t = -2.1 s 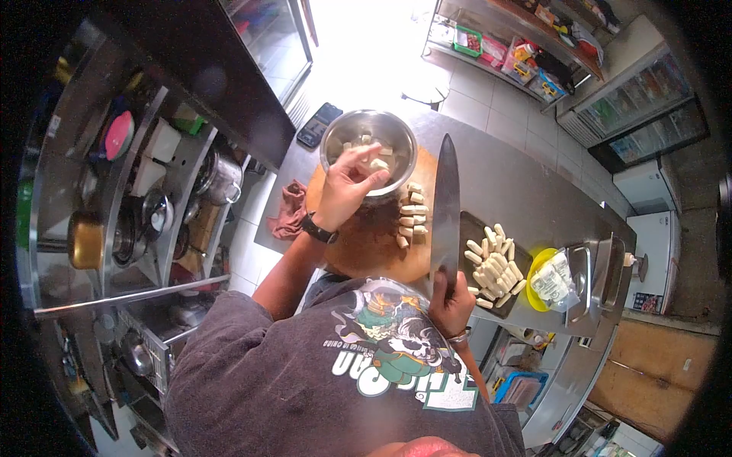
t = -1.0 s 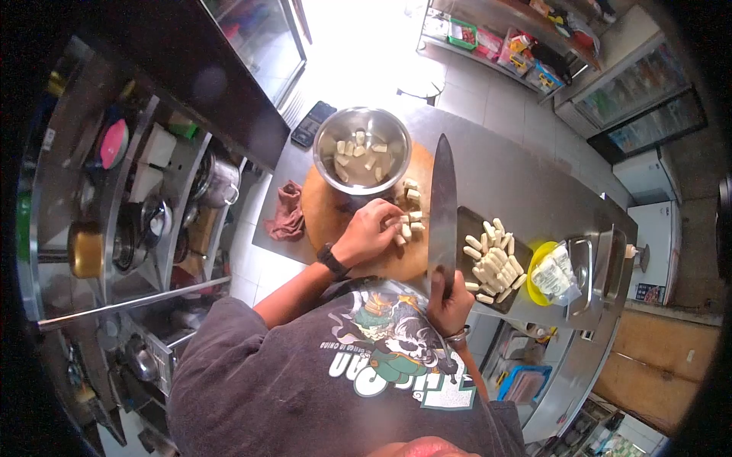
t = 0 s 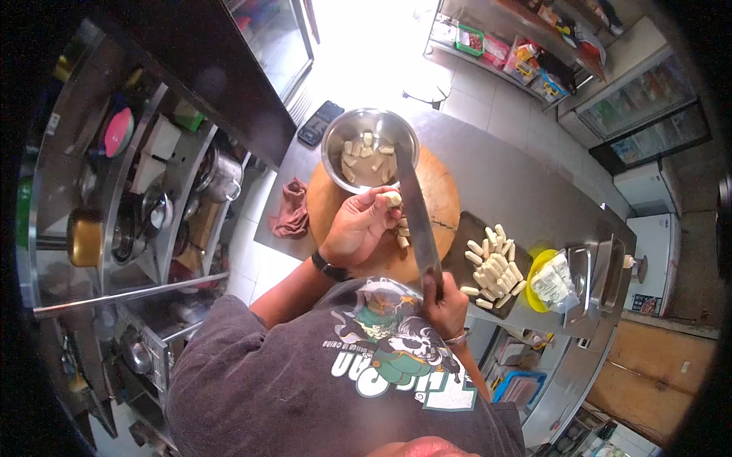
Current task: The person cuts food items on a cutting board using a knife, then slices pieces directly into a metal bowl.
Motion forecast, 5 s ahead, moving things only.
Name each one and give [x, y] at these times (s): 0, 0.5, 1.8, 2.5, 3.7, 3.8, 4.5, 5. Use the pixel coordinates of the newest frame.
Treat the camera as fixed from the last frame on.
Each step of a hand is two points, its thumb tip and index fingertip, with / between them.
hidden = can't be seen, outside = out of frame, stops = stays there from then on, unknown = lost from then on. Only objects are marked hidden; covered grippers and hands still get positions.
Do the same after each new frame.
large chef's knife: [420, 225] [420, 225] [419, 226] [453, 218] [430, 221] [426, 221] [422, 224] [430, 221]
short pale food piece: [391, 199] [393, 196] [398, 206] [374, 167] hidden hidden hidden hidden
short pale food piece: hidden hidden hidden hidden [404, 198] [400, 194] [402, 215] [401, 201]
left hand: [378, 199]/[394, 191] [382, 196]/[396, 188] [389, 205]/[397, 196] [386, 170]/[384, 158] [395, 198]/[408, 188] [390, 194]/[404, 185] [401, 219]/[407, 212] [390, 202]/[398, 189]
right hand: [426, 277]/[432, 280] [426, 277]/[432, 280] [424, 279]/[430, 281] [442, 275]/[444, 277] [432, 278]/[438, 277] stops

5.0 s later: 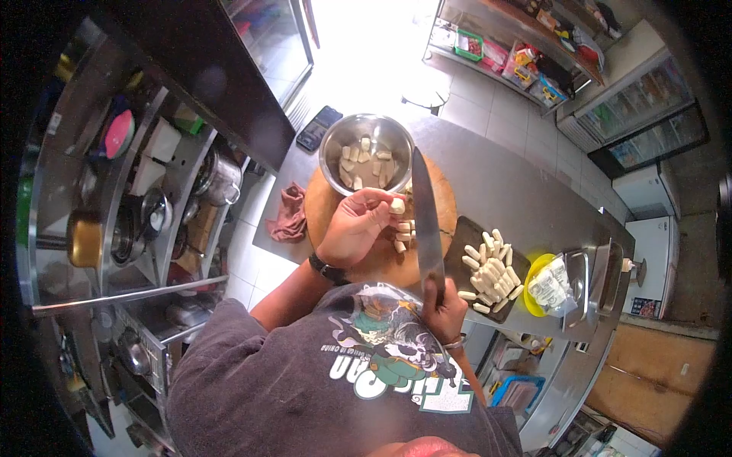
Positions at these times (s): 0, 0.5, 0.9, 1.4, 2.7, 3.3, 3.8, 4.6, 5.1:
large chef's knife: [427, 226] [420, 228] [420, 227] [456, 220] [439, 221] [413, 227] stops
short pale food piece: [397, 206] [398, 206] [401, 220] [384, 177] hidden hidden hidden hidden hidden
short pale food piece: hidden hidden hidden hidden [398, 201] [385, 190] [397, 212] [389, 190] [392, 194]
left hand: [386, 207]/[394, 194] [387, 208]/[397, 196] [399, 224]/[406, 216] [384, 178]/[385, 166] [393, 196]/[399, 191] [369, 185]/[387, 179] [388, 208]/[398, 205] [374, 188]/[385, 179] [379, 190]/[389, 181]
right hand: [426, 283]/[432, 283] [423, 284]/[430, 287] [423, 282]/[429, 285] [441, 276]/[443, 279] [434, 276]/[437, 279] [421, 280]/[427, 282] stops

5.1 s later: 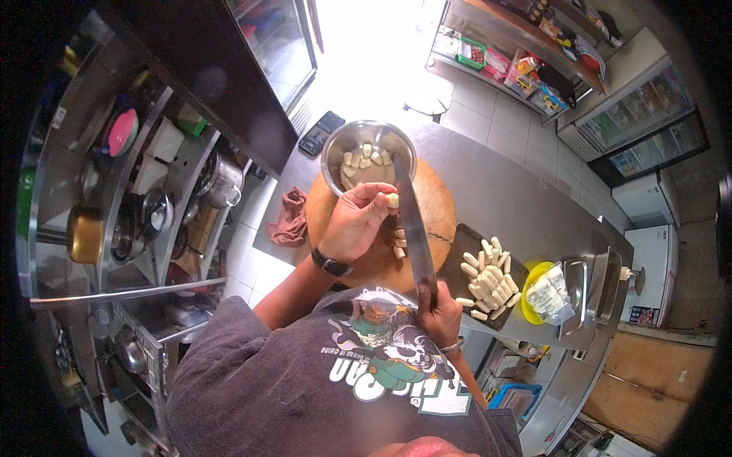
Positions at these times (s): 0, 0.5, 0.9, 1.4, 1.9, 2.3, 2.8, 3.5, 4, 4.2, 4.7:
large chef's knife: [415, 233] [416, 232] [438, 226] [443, 225] [444, 233] [441, 232] [417, 232] stops
short pale food piece: [392, 200] [401, 225] [398, 205] hidden hidden hidden hidden hidden hidden hidden hidden
short pale food piece: hidden hidden hidden hidden hidden hidden [393, 203] [405, 228] [391, 204] [391, 208] [404, 230]
left hand: [379, 197]/[390, 187] [395, 221]/[401, 212] [391, 205]/[394, 199] [416, 228]/[424, 208] [419, 218]/[416, 206] [416, 225]/[421, 216] [384, 202]/[398, 196] [402, 226]/[412, 222] [380, 208]/[388, 196] [384, 211]/[392, 198] [401, 230]/[409, 222]
right hand: [421, 288]/[425, 288] [420, 287]/[426, 288] [429, 283]/[433, 285] [441, 284]/[445, 286] [444, 290]/[447, 290] [442, 288]/[446, 290] [424, 287]/[429, 288] stops

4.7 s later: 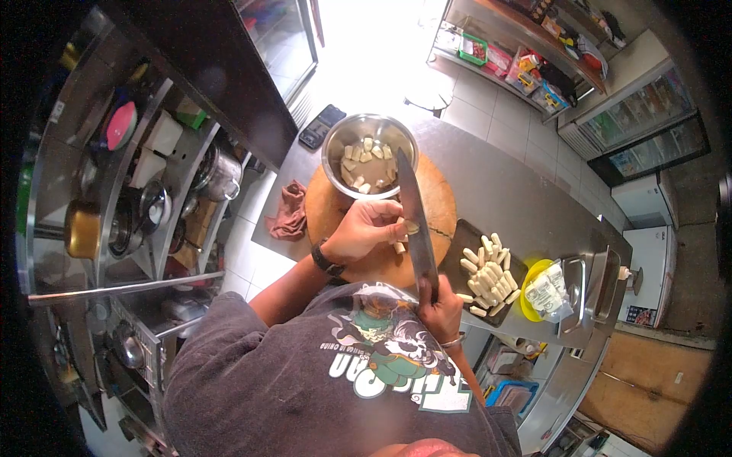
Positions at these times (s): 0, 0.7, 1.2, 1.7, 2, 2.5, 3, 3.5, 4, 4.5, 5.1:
large chef's knife: [416, 226] [457, 225] [441, 222] [426, 224] [421, 225] [419, 227] [427, 226] [420, 226] [422, 225] [457, 223] [452, 223]
short pale food piece: hidden hidden hidden [404, 204] [397, 201] [405, 224] [393, 199] [398, 198] [410, 220] hidden hidden
left hand: [403, 225]/[410, 216] [405, 231]/[413, 214] [393, 235]/[404, 221] [399, 212]/[409, 196] [388, 204]/[403, 191] [402, 230]/[411, 217] [383, 200]/[392, 187] [392, 206]/[387, 196] [403, 224]/[402, 215] [405, 223]/[401, 214] [411, 232]/[417, 216]
right hand: [421, 280]/[427, 284] [442, 280]/[443, 283] [435, 280]/[438, 281] [427, 281]/[432, 283] [424, 281]/[429, 283] [422, 282]/[427, 284] [426, 281]/[431, 284] [422, 281]/[426, 284] [425, 279]/[428, 281] [443, 277]/[444, 281] [440, 278]/[442, 282]

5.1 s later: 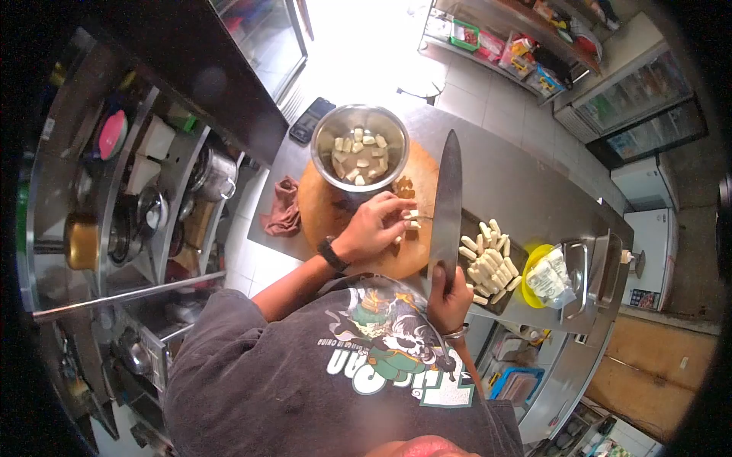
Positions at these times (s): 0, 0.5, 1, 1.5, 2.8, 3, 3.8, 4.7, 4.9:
large chef's knife: [446, 211] [421, 212] [419, 214] [426, 212] [434, 209] [453, 210] [436, 211] [416, 216] [411, 218]
short pale food piece: hidden [391, 187] [398, 199] [393, 184] [375, 165] hidden hidden hidden hidden
short pale food piece: [397, 239] [397, 239] [397, 239] [397, 239] [397, 239] [397, 239] [400, 218] [386, 185] [383, 186]
left hand: [404, 222]/[409, 205] [377, 187]/[393, 179] [393, 202]/[401, 194] [380, 191]/[385, 178] [373, 172]/[370, 167] [395, 206]/[392, 199] [397, 219]/[407, 210] [373, 190]/[384, 175] [371, 189]/[382, 177]
right hand: [436, 268]/[439, 272] [423, 271]/[428, 271] [422, 271]/[427, 273] [426, 270]/[429, 272] [427, 267]/[431, 272] [439, 266]/[440, 270] [431, 268]/[434, 273] [420, 272]/[425, 274] [419, 272]/[424, 274]

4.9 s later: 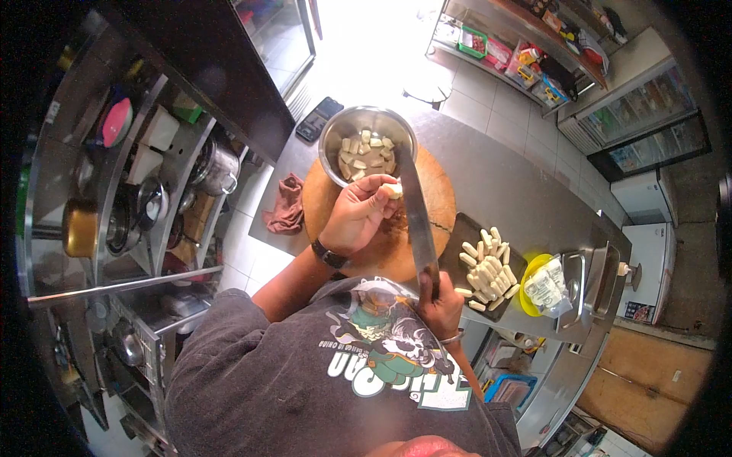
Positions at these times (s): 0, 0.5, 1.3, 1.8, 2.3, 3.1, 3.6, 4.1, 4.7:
large chef's knife: [417, 223] [415, 223] [415, 222] [417, 220] [466, 222] [453, 219] [424, 222] [417, 222] [426, 221]
short pale food piece: [392, 190] [401, 217] [392, 194] [407, 216] hidden hidden hidden hidden hidden
short pale food piece: [416, 230] [416, 230] [416, 230] [416, 230] [416, 230] [415, 233] [392, 187] stops
left hand: [381, 192]/[392, 181] [400, 216]/[406, 211] [383, 194]/[381, 187] [401, 217]/[401, 213] [414, 221]/[417, 212] [406, 245]/[417, 238] [379, 186]/[393, 178] [385, 192]/[395, 182] [380, 191]/[388, 181]
right hand: [422, 276]/[427, 278] [422, 277]/[426, 278] [421, 277]/[425, 279] [422, 274]/[427, 277] [446, 275]/[446, 276] [440, 275]/[441, 277] [425, 276]/[430, 278] stops

